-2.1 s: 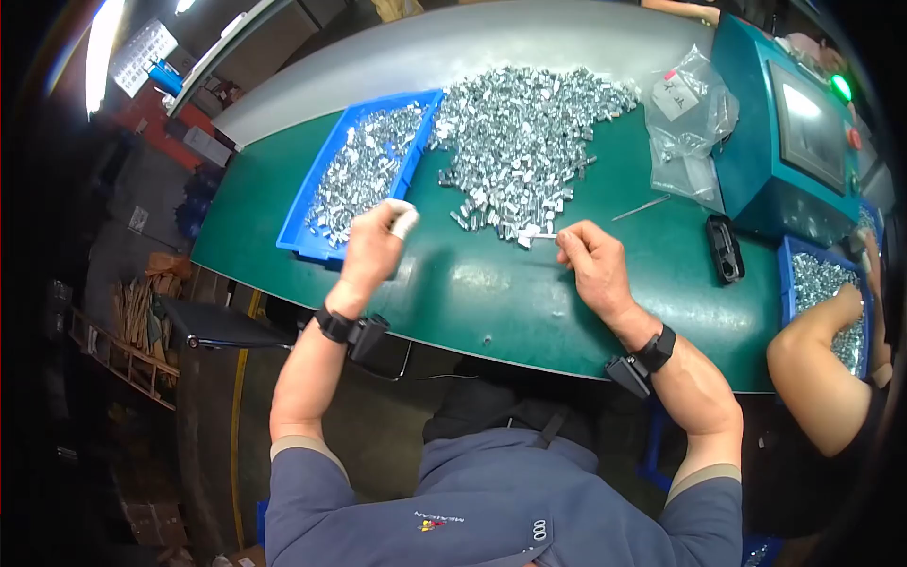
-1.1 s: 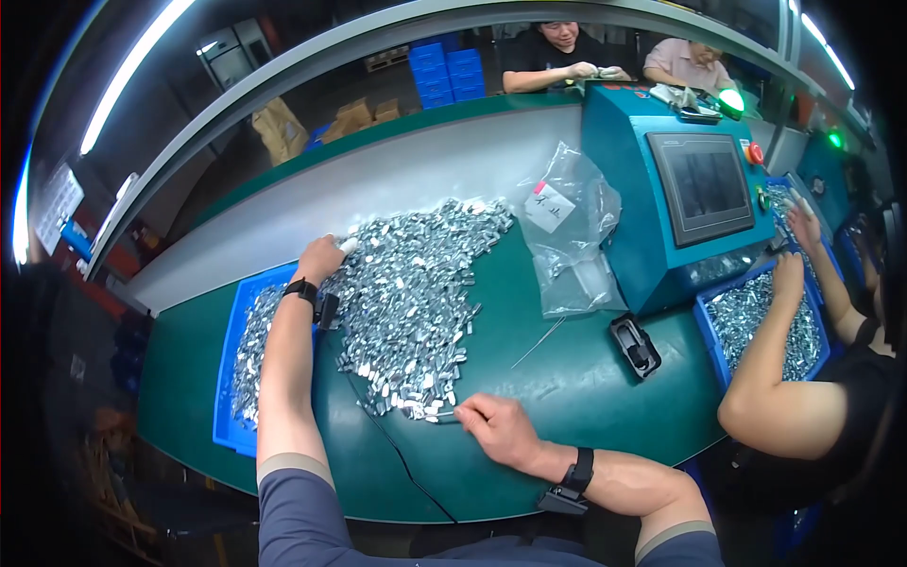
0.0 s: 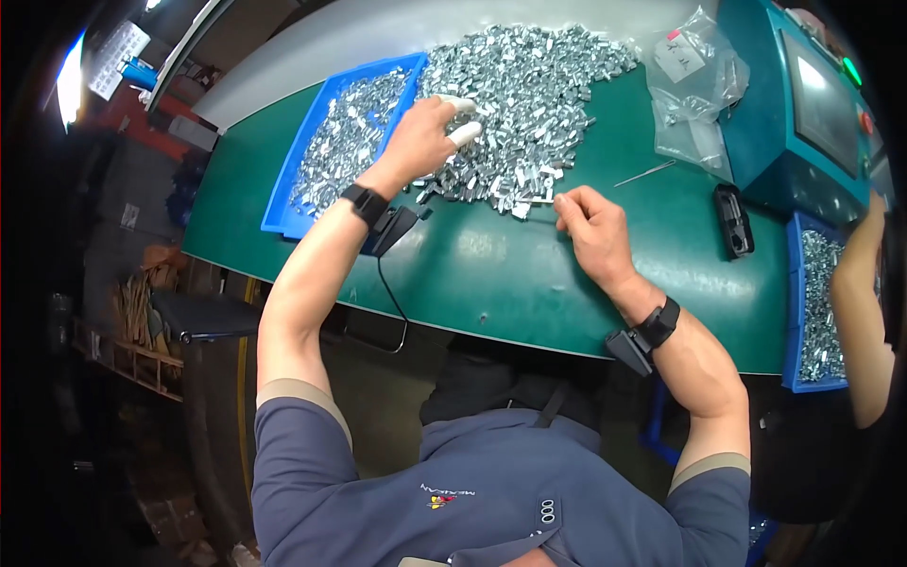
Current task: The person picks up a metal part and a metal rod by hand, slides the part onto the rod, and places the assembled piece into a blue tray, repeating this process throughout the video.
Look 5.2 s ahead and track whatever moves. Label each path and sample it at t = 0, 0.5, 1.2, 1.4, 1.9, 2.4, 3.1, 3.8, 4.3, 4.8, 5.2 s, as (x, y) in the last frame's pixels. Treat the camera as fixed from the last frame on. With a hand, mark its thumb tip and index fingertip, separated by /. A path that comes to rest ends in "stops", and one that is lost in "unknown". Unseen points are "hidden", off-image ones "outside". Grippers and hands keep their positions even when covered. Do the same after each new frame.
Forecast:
thin metal rod: (543, 201) (547, 192) (532, 207) (525, 217) (520, 230) (527, 231) (521, 245) (512, 252) (513, 224) (510, 235) (512, 241)
small silver metal sleeve: hidden hidden (488, 241) (493, 222) (493, 232) (507, 236) (513, 245) (497, 254) hidden hidden hidden
small silver metal sleeve: hidden hidden (431, 221) (431, 221) (431, 221) (431, 221) (431, 221) (431, 221) (431, 221) (481, 238) (495, 243)
left hand: (477, 127)/(470, 107) (507, 223)/(515, 206) (491, 250)/(483, 238) (494, 231)/(490, 218) (487, 220)/(492, 215) (500, 237)/(502, 227) (510, 248)/(513, 237) (492, 251)/(500, 249) (367, 186)/(360, 175) (481, 245)/(477, 237) (493, 247)/(490, 238)
right hand: (558, 199)/(557, 214) (568, 189)/(564, 204) (550, 202)/(551, 215) (546, 210)/(546, 221) (540, 222)/(541, 231) (540, 218)/(543, 239) (532, 238)/(536, 243) (524, 254)/(537, 253) (535, 231)/(546, 228) (534, 235)/(540, 232) (528, 236)/(534, 237)

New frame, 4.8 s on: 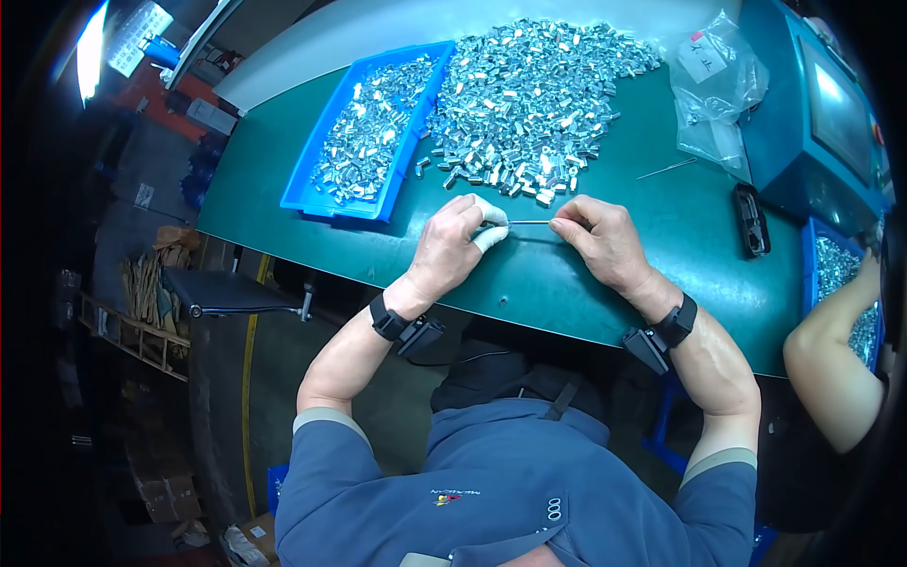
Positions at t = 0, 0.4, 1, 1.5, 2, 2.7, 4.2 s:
thin metal rod: (531, 223) (533, 229) (549, 228) (543, 210) (541, 216) (525, 228) (555, 205)
small silver metal sleeve: (503, 224) (516, 229) (536, 231) hidden hidden hidden hidden
left hand: (502, 231)/(498, 223) (513, 234)/(511, 225) (538, 236)/(532, 229) (388, 162)/(384, 151) (426, 187)/(423, 180) (507, 238)/(511, 225) (399, 171)/(398, 150)
right hand: (555, 223)/(561, 222) (549, 224)/(555, 226) (556, 213)/(561, 239) (565, 206)/(566, 214) (563, 212)/(565, 219) (542, 224)/(546, 225) (574, 192)/(577, 222)

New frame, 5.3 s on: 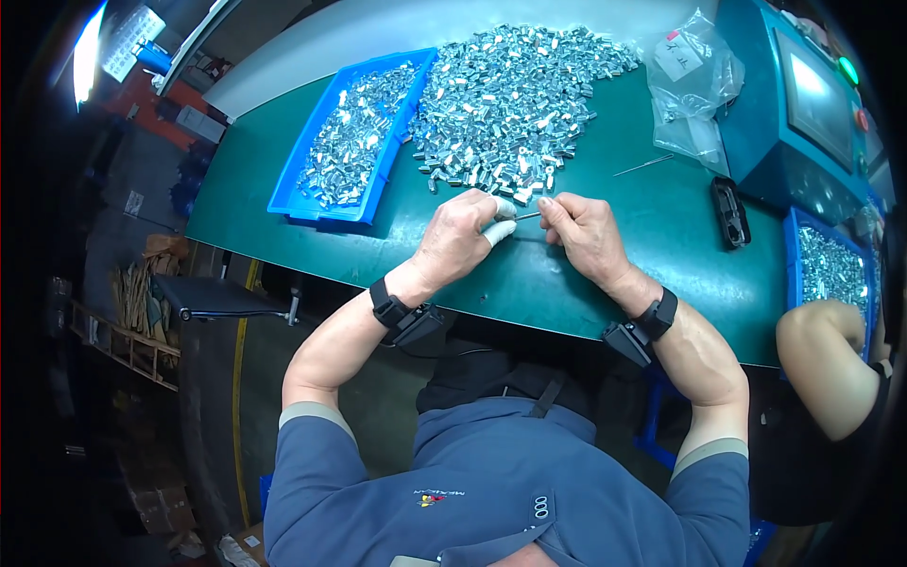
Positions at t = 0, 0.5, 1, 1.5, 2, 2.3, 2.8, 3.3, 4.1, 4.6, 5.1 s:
small silver metal sleeve: (432, 186) (432, 186) (432, 186) (491, 214) (520, 219) (517, 217) (513, 227) hidden hidden hidden hidden
small silver metal sleeve: hidden hidden hidden hidden hidden hidden hidden hidden (445, 198) (473, 214) (492, 219)
left hand: (511, 228)/(510, 215) (515, 230)/(515, 218) (394, 165)/(383, 155) (487, 225)/(484, 212) (519, 230)/(524, 217) (517, 230)/(518, 214) (515, 234)/(513, 223) (359, 157)/(353, 145) (441, 204)/(444, 192) (469, 225)/(469, 212) (494, 228)/(495, 213)

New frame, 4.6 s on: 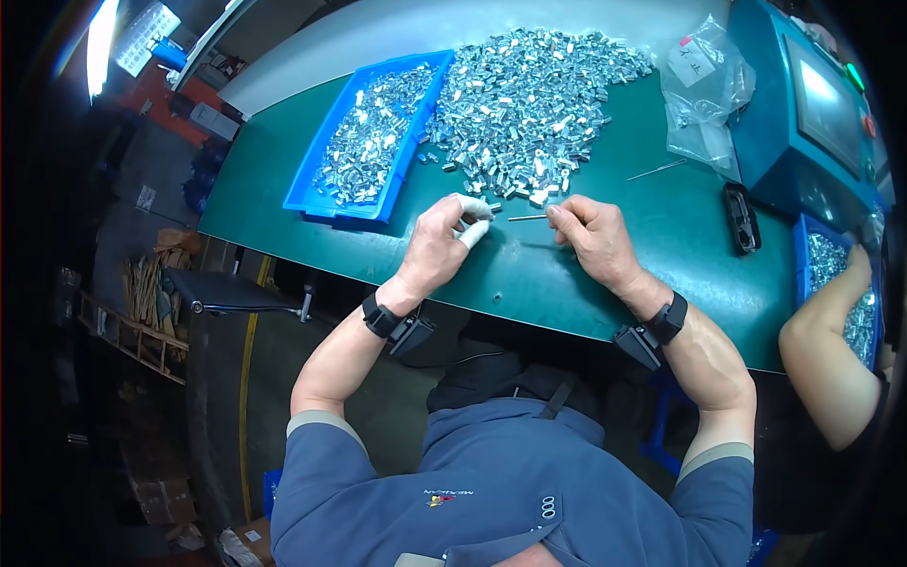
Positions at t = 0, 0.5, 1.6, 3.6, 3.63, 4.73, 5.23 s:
thin metal rod: (530, 218) (528, 221) (540, 228) (536, 213) (535, 214) (543, 234) (531, 219)
small silver metal sleeve: (489, 215) (508, 221) (524, 233) (510, 213) (511, 214) (533, 232) (490, 217)
left hand: (486, 226)/(486, 214) (510, 230)/(511, 215) (530, 239)/(529, 230) (502, 208)/(507, 200) (501, 208)/(506, 201) (534, 231)/(532, 228) (486, 211)/(486, 209)
right hand: (549, 209)/(555, 229) (545, 216)/(545, 228) (551, 223)/(553, 230) (557, 210)/(559, 220) (556, 211)/(559, 221) (551, 232)/(553, 238) (552, 210)/(559, 239)

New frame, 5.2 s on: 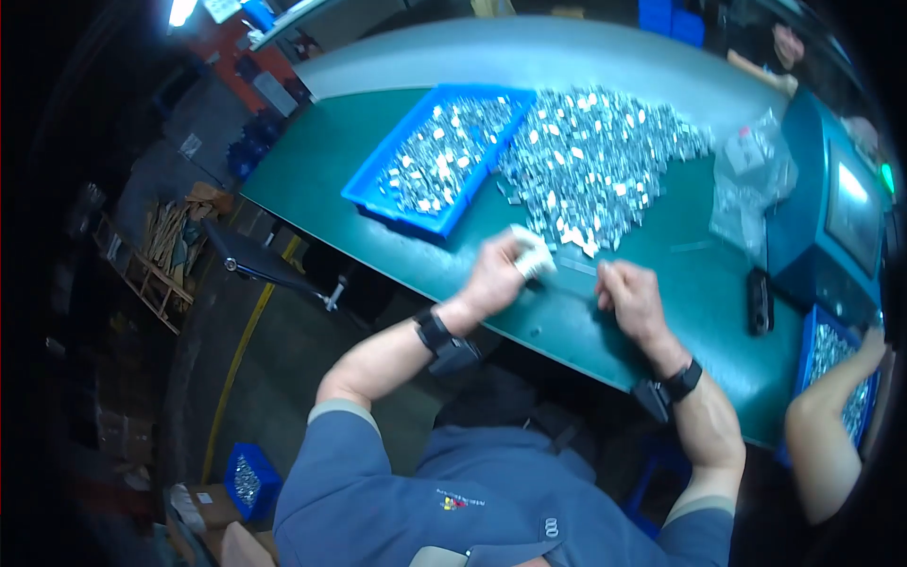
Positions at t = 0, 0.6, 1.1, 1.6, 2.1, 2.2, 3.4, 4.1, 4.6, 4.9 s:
thin metal rod: (581, 269) (588, 258) (589, 259) (588, 264) (583, 268) (579, 274) (607, 253) (589, 257) (593, 265) (590, 270)
small silver metal sleeve: hidden hidden (515, 217) (568, 253) (569, 265) (573, 273) hidden hidden hidden hidden
small silver metal sleeve: hidden hidden hidden hidden hidden hidden hidden (548, 241) (580, 261) (579, 267)
left hand: (544, 253)/(543, 251) (512, 211)/(510, 199) (517, 221)/(515, 213) (566, 258)/(568, 249) (566, 270)/(570, 261) (569, 276)/(573, 266) (462, 172)/(458, 158) (544, 246)/(544, 233) (575, 270)/(577, 256) (578, 277)/(578, 265)
right hand: (602, 265)/(601, 293) (607, 263)/(604, 279) (606, 265)/(605, 275) (604, 271)/(602, 276) (596, 271)/(592, 277) (592, 273)/(587, 279) (625, 245)/(621, 276) (609, 259)/(606, 277) (606, 267)/(606, 270) (603, 270)/(602, 277)

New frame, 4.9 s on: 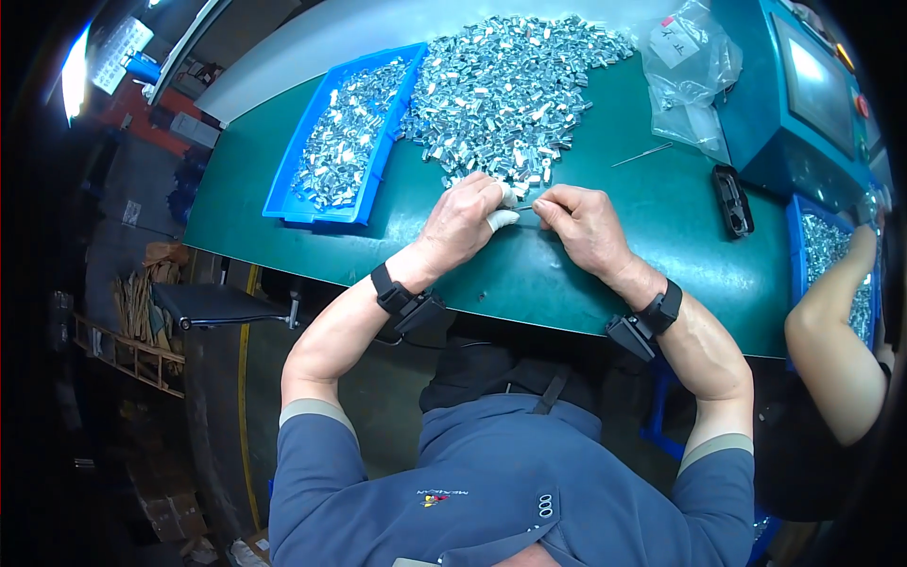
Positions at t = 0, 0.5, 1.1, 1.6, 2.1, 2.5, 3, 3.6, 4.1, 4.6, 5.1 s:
thin metal rod: (524, 208) (535, 208) (538, 196) (538, 194) (532, 200) (530, 196) (521, 200) (520, 204) (522, 215) (522, 201) (522, 202)
small silver metal sleeve: (512, 208) (526, 208) (477, 196) hidden hidden hidden hidden hidden hidden hidden hidden
small silver metal sleeve: hidden hidden hidden hidden hidden hidden (500, 201) (508, 203) (514, 214) (479, 203) hidden
left hand: (514, 219)/(509, 206) (527, 218)/(524, 201) (470, 201)/(464, 192) (399, 145)/(400, 120) (399, 141)/(402, 130) (429, 167)/(429, 156) (500, 213)/(502, 196) (519, 217)/(517, 199) (515, 223)/(512, 211) (470, 210)/(466, 199) (420, 186)/(419, 173)
right hand: (538, 204)/(541, 211) (540, 196)/(545, 220) (557, 179)/(561, 220) (556, 178)/(560, 215) (549, 185)/(554, 219) (546, 187)/(551, 217) (537, 200)/(539, 213) (532, 199)/(533, 224) (529, 209)/(533, 221) (540, 190)/(548, 221) (540, 193)/(546, 216)

